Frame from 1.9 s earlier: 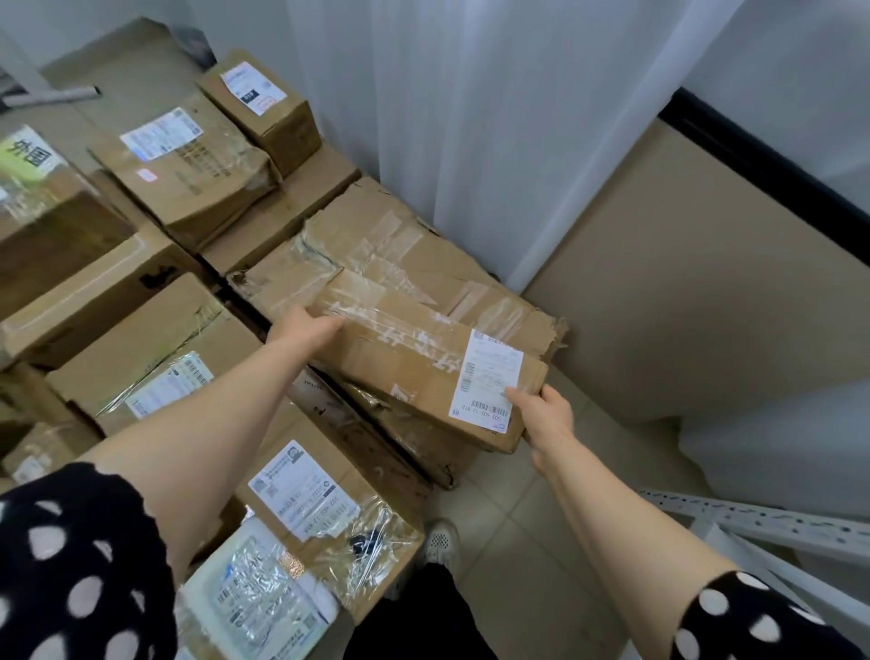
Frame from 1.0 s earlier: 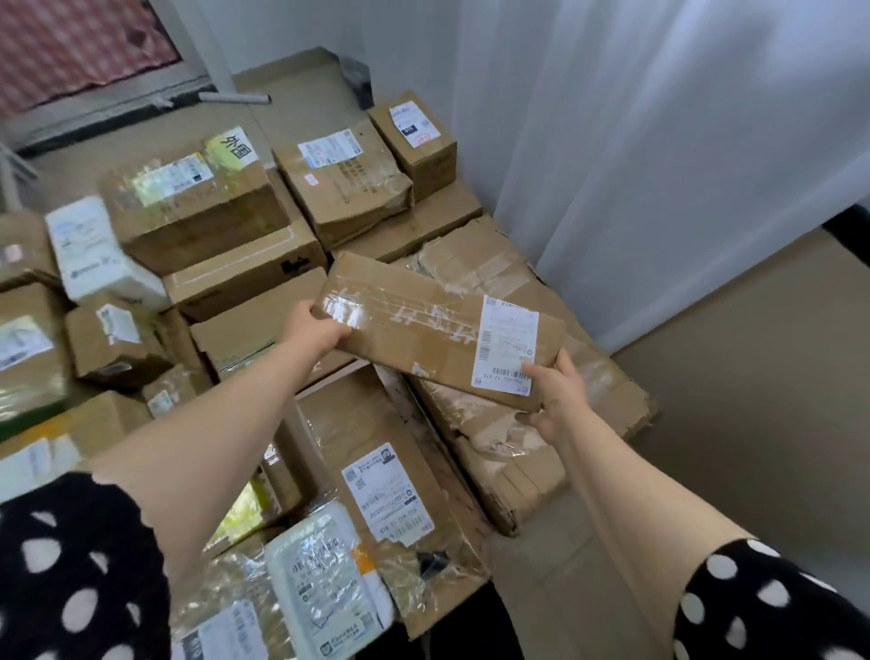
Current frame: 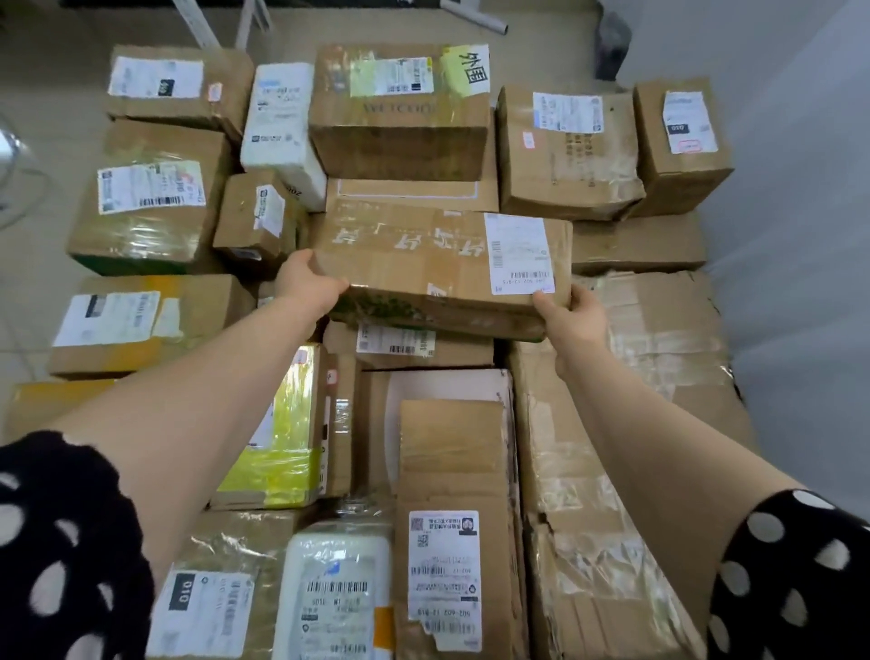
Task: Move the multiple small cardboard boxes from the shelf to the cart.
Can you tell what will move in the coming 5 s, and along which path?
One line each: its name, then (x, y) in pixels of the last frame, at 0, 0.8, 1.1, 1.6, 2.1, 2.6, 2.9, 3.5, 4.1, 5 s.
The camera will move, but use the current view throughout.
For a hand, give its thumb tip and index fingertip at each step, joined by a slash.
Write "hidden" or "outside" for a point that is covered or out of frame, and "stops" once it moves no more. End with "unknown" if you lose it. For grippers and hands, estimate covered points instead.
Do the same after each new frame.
long cardboard box with green print and white-lettered tape: (442, 265) (401, 228) (400, 223) (398, 223) (393, 217) stops
long cardboard box with black patch under tape: (451, 531) (451, 531) (451, 531) (451, 531) (451, 531) (456, 542) (456, 546) (479, 419) (443, 303) (412, 295)
left hand: (345, 277)/(306, 247) (313, 245)/(293, 216) (324, 249)/(299, 218) (334, 267)/(291, 218) (377, 330)/(358, 281) (439, 413)/(435, 378) (443, 419)/(443, 384) (394, 333)/(372, 315) (323, 288)/(305, 288) (299, 303)/(281, 290)
right hand: (538, 292)/(554, 284) (493, 255)/(517, 241) (495, 248)/(518, 232) (484, 262)/(505, 232) (489, 353)/(521, 327) (550, 605)/(546, 601) (534, 634)/(528, 653) (604, 450)/(614, 477) (553, 304)/(573, 276) (526, 320)/(533, 270)

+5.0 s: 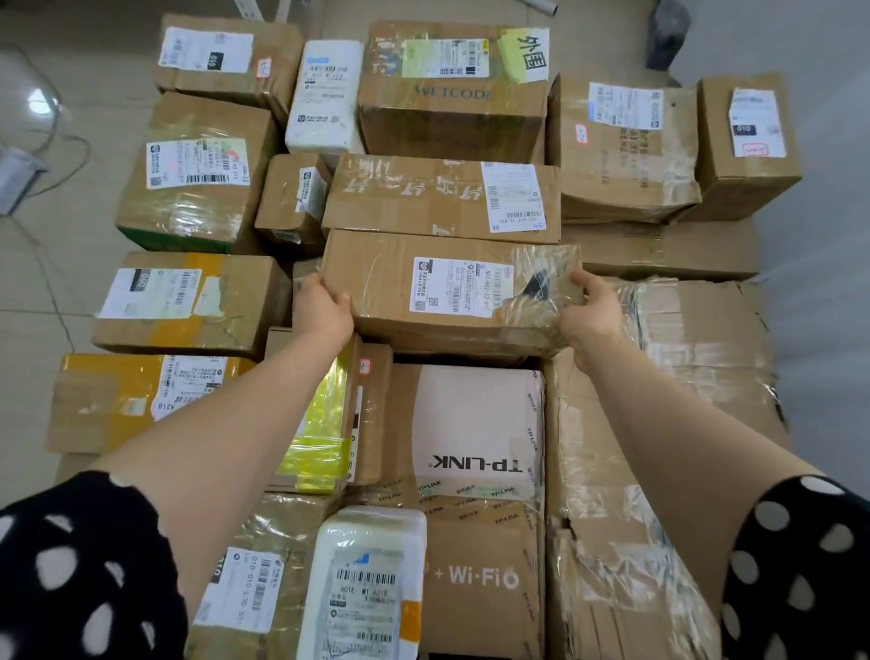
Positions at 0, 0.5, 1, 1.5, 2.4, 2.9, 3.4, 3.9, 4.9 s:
long cardboard box with black patch under tape: (451, 290) (450, 295) (436, 304) stops
left hand: (340, 291)/(323, 276) (352, 299)/(320, 268) (436, 363)/(447, 304) outside unknown
right hand: (571, 325)/(581, 273) (563, 335)/(570, 278) (585, 470)/(633, 444) outside unknown

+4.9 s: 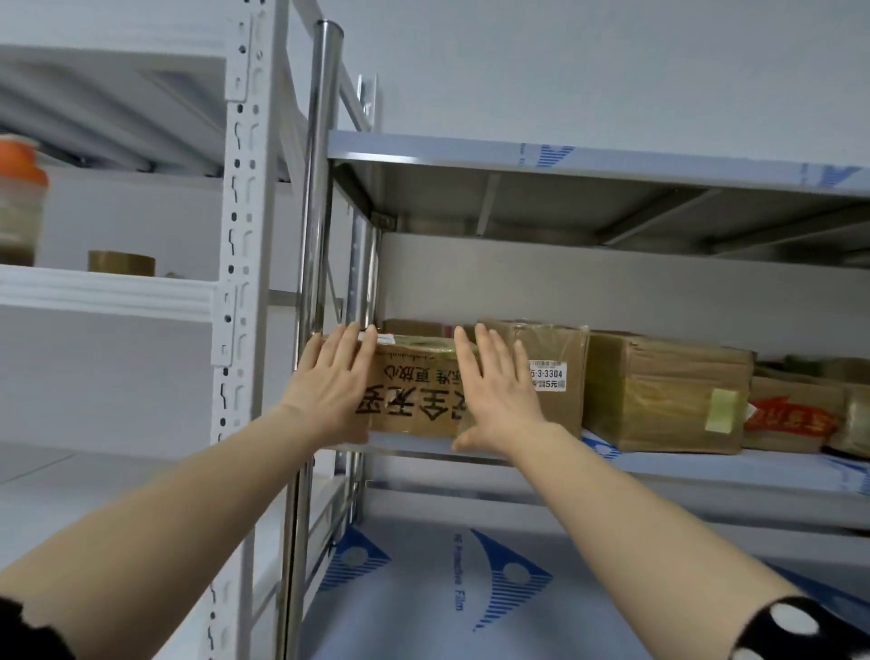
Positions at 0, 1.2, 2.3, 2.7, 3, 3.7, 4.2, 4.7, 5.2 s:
square yellow-taped box with black Chinese characters: (415, 388) (403, 400) (408, 416) (404, 446) (391, 526) outside hidden outside outside
left hand: (376, 429)/(370, 320) (339, 462)/(369, 345) (338, 364)/(328, 378) (338, 427)/(327, 436) (302, 530)/(289, 528) outside unknown
right hand: (448, 438)/(461, 322) (424, 442)/(478, 332) (509, 364)/(512, 383) (479, 427)/(486, 429) (480, 538)/(480, 517) outside outside outside outside

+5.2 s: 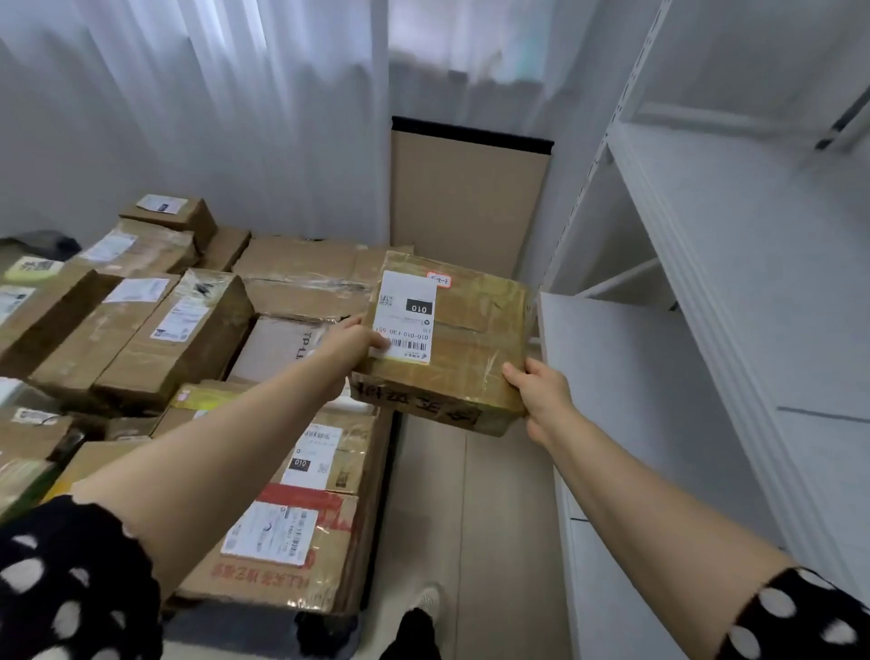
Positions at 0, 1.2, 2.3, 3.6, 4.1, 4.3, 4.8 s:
square yellow-taped box with black Chinese characters: (443, 340) (363, 322) (361, 328) (281, 418) hidden hidden hidden
left hand: (386, 347)/(388, 322) (323, 325)/(308, 323) (326, 331)/(315, 325) (475, 535)/(509, 441) unknown
right hand: (502, 364)/(500, 356) (396, 342)/(403, 338) (389, 347)/(403, 346) (530, 567)/(597, 516) unknown

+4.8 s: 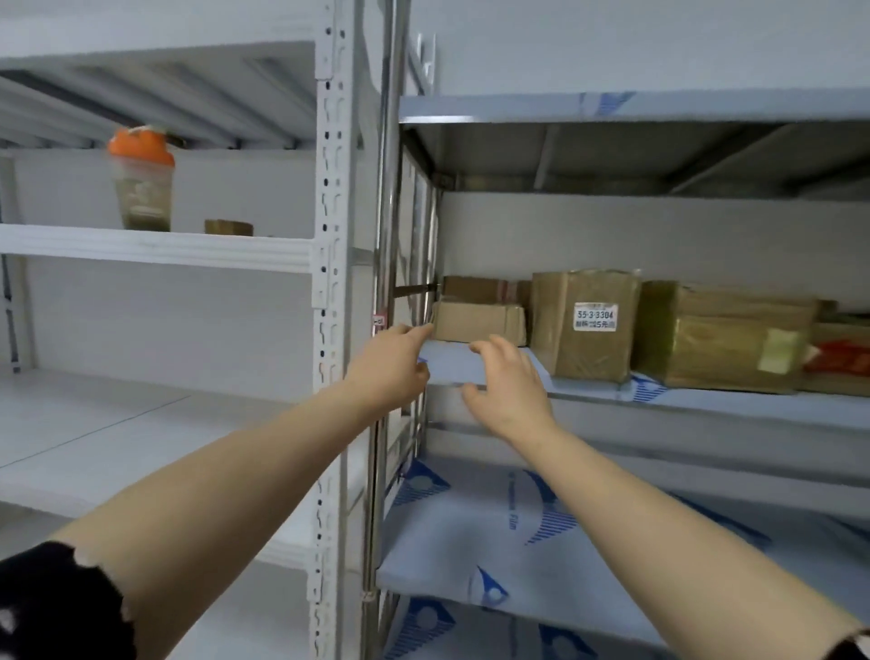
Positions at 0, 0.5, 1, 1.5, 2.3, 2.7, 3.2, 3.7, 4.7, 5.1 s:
small brown box with white label and red sticker: (478, 323) (476, 320) (478, 326) (479, 327) (484, 337) (477, 346) (468, 355) (452, 412) outside outside
left hand: (426, 356)/(430, 311) (444, 310)/(448, 301) (449, 308)/(446, 311) (447, 305)/(444, 309) (449, 307)/(444, 309) (429, 311)/(434, 323) (423, 348)/(409, 346) (375, 355)/(397, 394) outside unknown
right hand: (466, 382)/(471, 340) (494, 325)/(497, 307) (494, 316)/(500, 301) (497, 313)/(506, 302) (513, 322)/(515, 311) (517, 319)/(530, 307) (506, 353)/(517, 355) (507, 439)/(506, 422) outside outside

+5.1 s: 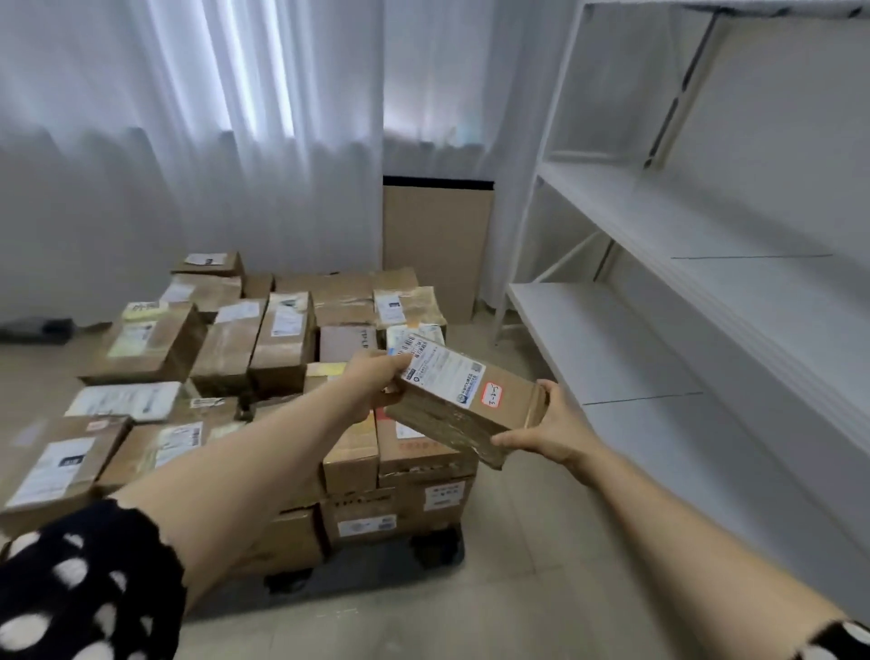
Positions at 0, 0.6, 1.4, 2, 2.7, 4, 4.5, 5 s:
small brown box with white label and red sticker: (462, 399) (370, 304) (338, 301) (336, 313) (341, 329) (356, 307) hidden hidden
left hand: (412, 359)/(407, 364) (340, 289)/(334, 290) (309, 294)/(303, 292) (309, 311)/(309, 315) (314, 330)/(319, 331) (344, 301)/(345, 289) (465, 262)/(486, 238) (866, 343)/outside
right hand: (492, 443)/(533, 386) (385, 338)/(407, 318) (367, 322)/(373, 299) (365, 330)/(366, 307) (374, 343)/(372, 315) (386, 326)/(388, 304) (491, 286)/(527, 258) outside

